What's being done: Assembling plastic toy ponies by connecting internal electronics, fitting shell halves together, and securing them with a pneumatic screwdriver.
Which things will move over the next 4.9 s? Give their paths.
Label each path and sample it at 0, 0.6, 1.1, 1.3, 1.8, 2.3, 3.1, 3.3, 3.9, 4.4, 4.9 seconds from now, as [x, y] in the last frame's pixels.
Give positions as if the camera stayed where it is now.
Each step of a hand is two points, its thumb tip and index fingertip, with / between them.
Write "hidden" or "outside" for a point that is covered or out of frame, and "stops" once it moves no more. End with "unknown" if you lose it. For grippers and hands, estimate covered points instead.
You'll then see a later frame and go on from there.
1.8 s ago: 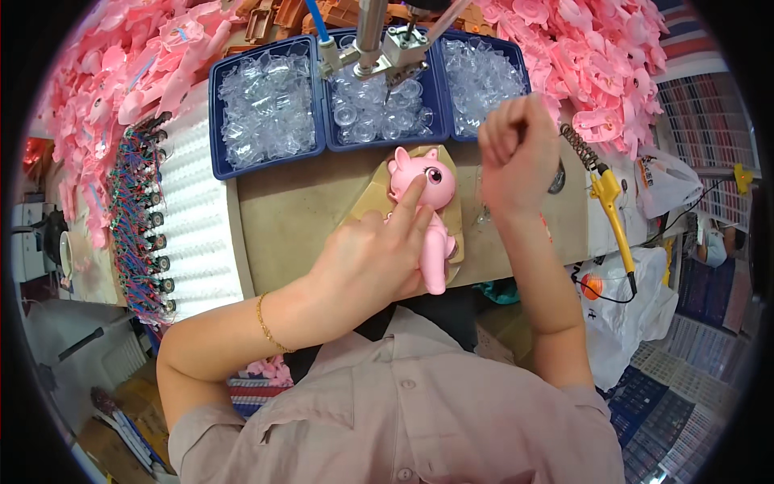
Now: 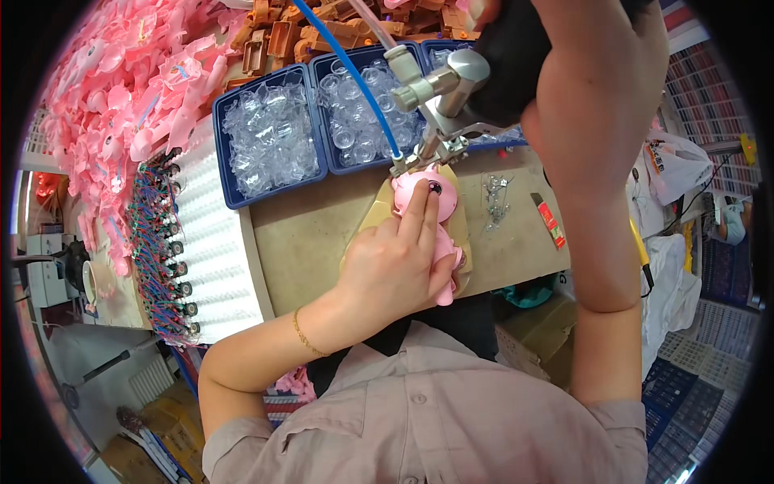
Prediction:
assembled pink toy pony: [426, 230] [424, 232] [427, 236] [427, 237] [427, 235] [415, 243] stops
pneumatic screwdriver: [496, 79] [572, 127] [534, 105] [634, 140] [562, 219] [571, 55] [587, 39] [514, 43] [442, 85] [547, 175] [519, 226]
left hand: [444, 254]/[428, 197] [415, 240]/[421, 199] [415, 240]/[423, 198] [413, 235]/[423, 193] [414, 238]/[429, 194] [279, 130]/[282, 121] [283, 114]/[284, 106] [257, 116]/[257, 111] [267, 277]/[274, 260] [403, 339]/[404, 329] [403, 339]/[404, 333]

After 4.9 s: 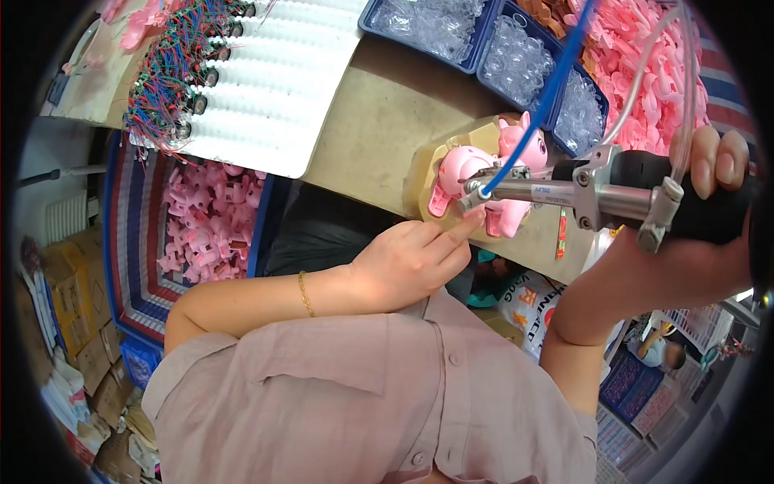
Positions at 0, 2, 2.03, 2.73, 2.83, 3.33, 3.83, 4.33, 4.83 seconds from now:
assembled pink toy pony: [489, 175] [498, 174] [495, 173] [461, 173] [448, 170] [434, 160] [442, 178] [480, 223] [455, 191]
pneumatic screwdriver: [647, 194] outside stops
small clear plastic insert: hidden hidden hidden [603, 167] [548, 219] [465, 208] hidden hidden hidden
left hand: [438, 256]/[449, 249] [469, 212]/[507, 167] [469, 212]/[505, 166] [458, 172]/[461, 161] [441, 179]/[439, 163] [458, 217]/[433, 152] [448, 261]/[439, 194] [437, 233]/[451, 190] [448, 249]/[466, 184]

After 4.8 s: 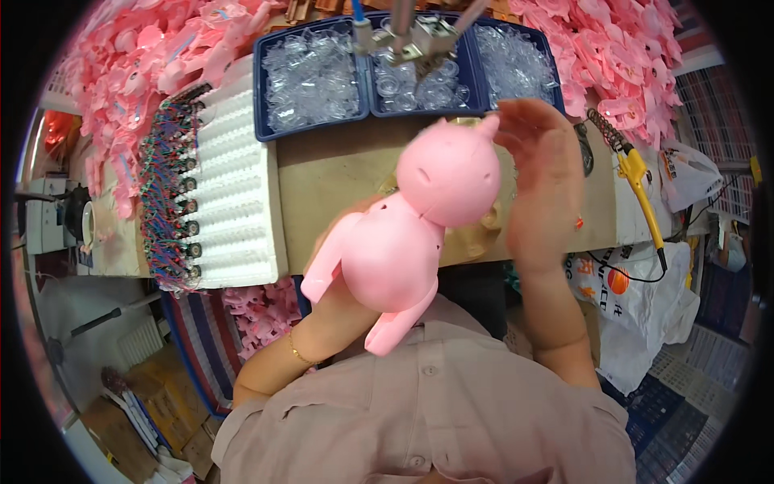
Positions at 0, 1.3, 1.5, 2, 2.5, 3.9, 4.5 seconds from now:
assembled pink toy pony: [405, 232] [452, 287] [410, 277] [320, 335] [443, 184] [209, 359] hidden
left hand: [415, 290]/[397, 229] [416, 347]/[410, 224] [434, 370]/[360, 239] [347, 383]/[309, 274] [459, 234]/[454, 106] [212, 389]/[213, 326] [286, 347]/[288, 340]
right hand: [556, 126]/[512, 96] [459, 340]/[429, 267] [404, 290]/[410, 231] [381, 317]/[315, 280] [491, 193]/[473, 143] [430, 299]/[422, 240] [500, 172]/[516, 191]

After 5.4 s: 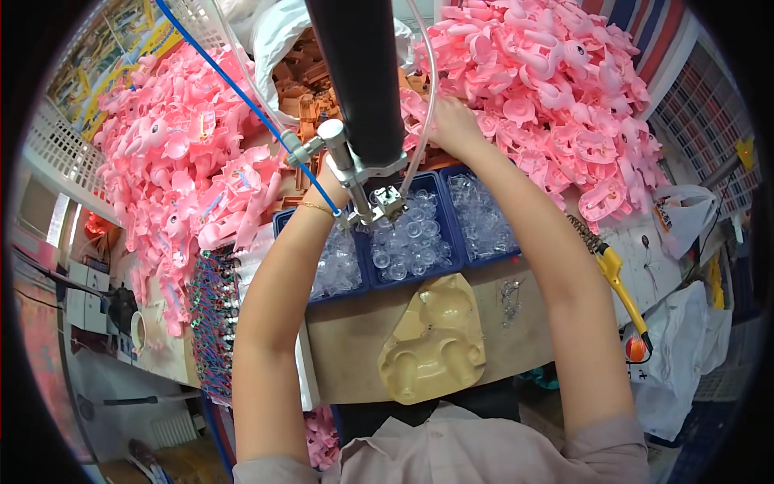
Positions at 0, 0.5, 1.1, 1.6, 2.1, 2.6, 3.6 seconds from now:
pink pony shell half: [415, 119] [434, 130] [475, 294] [434, 345] [425, 332] stops
orange motor gearbox: hidden [325, 148] [327, 332] [390, 360] [419, 359] [431, 384] [407, 377]
left hand: [390, 162]/[383, 143] [330, 150]/[320, 147] [316, 344]/[326, 327] [376, 374]/[385, 348] [417, 352]/[420, 340] [413, 398]/[424, 369] [233, 261]/[227, 260]
right hand: [424, 123]/[427, 101] [416, 146]/[415, 120] [501, 325]/[501, 315] [455, 373]/[445, 344] [459, 358]/[456, 349] [457, 391]/[450, 358] [497, 335]/[485, 331]

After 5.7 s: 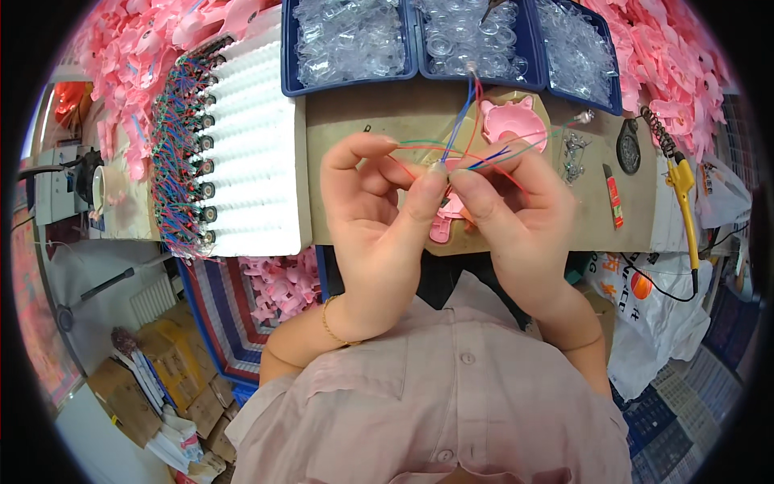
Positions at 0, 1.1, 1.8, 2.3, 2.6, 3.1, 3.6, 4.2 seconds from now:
colored wire harness with speaker: [457, 160] [471, 161] [461, 169] [464, 182] [477, 185] [471, 206] [364, 199] [450, 180]
yellow soldering iron: [681, 184] [681, 184] [681, 184] [681, 184] [681, 184] [681, 184] [681, 184] [688, 165]
left hand: [434, 174]/[384, 131] [448, 172]/[403, 125] [450, 192]/[406, 126] [446, 189]/[443, 159] [453, 223]/[458, 197] [448, 225]/[441, 211] [330, 212]/[312, 217] [452, 203]/[446, 193]
right hand: [451, 183]/[459, 179] [467, 188]/[473, 173] [467, 183]/[472, 178] [480, 198]/[485, 180] [536, 210]/[533, 174] [475, 181]/[469, 181] [397, 154]/[393, 142] [693, 179]/[702, 163]

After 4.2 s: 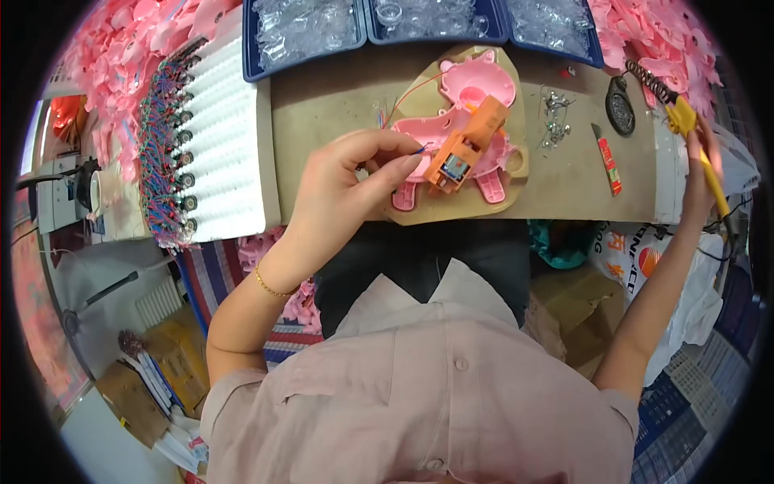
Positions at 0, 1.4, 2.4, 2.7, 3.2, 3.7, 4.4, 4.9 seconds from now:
colored wire harness with speaker: [405, 143] [398, 176] [397, 176] [403, 177] [404, 181] [409, 185] [401, 184] [404, 189]
yellow soldering iron: [686, 123] [537, 273] [580, 267] [561, 268] [548, 261] [585, 261] [601, 269] [549, 275]
left hand: [409, 167]/[404, 158] [430, 198]/[425, 200] [421, 190]/[417, 181] [431, 189]/[427, 187] [431, 188]/[426, 187] [404, 187]/[407, 154] [434, 197]/[428, 195] [436, 198]/[427, 200]
right hand: [693, 135]/[700, 119] [526, 334]/[561, 296] [573, 344]/[607, 274] [561, 332]/[600, 258] [574, 316]/[590, 232] [600, 274]/[576, 235] [594, 344]/[630, 281] [541, 338]/[588, 291]

